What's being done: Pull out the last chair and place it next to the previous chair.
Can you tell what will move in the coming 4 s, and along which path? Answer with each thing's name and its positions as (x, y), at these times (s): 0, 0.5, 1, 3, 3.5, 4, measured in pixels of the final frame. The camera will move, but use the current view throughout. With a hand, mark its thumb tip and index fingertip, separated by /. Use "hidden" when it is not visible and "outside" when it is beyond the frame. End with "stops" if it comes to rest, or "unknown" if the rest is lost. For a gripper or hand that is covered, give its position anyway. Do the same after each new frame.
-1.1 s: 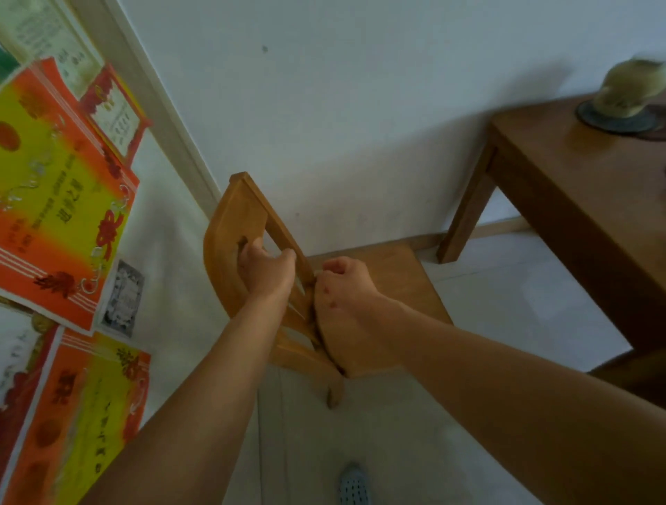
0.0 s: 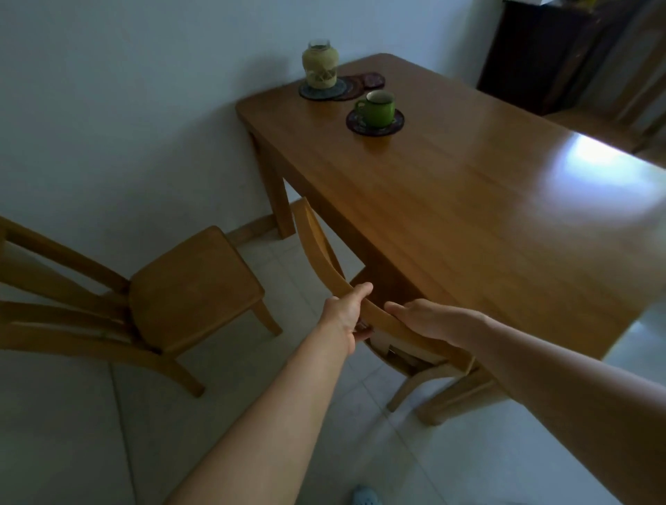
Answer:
wooden dining chair: (380, 307) (384, 317) (371, 318) outside outside outside
left hand: (373, 284)/(360, 297) (365, 289)/(350, 298) (338, 297)/(330, 304) outside outside outside
right hand: (386, 299)/(390, 329) (386, 316)/(392, 327) (358, 323)/(363, 343) outside unknown

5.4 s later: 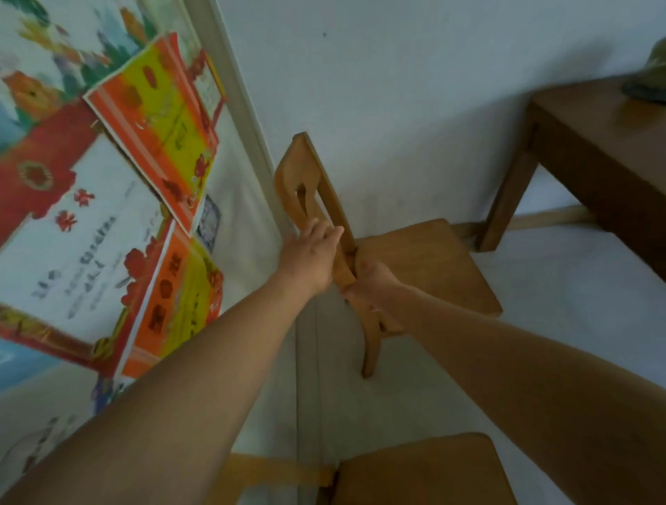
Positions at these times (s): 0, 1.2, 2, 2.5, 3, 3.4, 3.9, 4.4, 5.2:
wooden dining chair: (377, 260) (358, 287) (323, 335) (316, 346) (316, 346) (312, 354) (311, 355) (312, 370) (315, 353)
wooden dining chair: (380, 477) (380, 477) (380, 477) (380, 477) (380, 477) (380, 477) outside outside outside
left hand: (326, 264)/(338, 220) (321, 274)/(261, 265) (227, 346)/(194, 314) (210, 368)/(180, 332) (209, 369)/(174, 334) (204, 365)/(170, 343) (219, 425)/(183, 386) (206, 462)/(184, 467) (204, 383)/(162, 345)
right hand: (339, 292)/(351, 274) (311, 329)/(318, 318) (224, 405)/(248, 384) (215, 423)/(240, 400) (208, 427)/(238, 387) (214, 420)/(221, 422) (210, 430)/(227, 424) (218, 452)/(226, 466) (218, 436)/(238, 410)

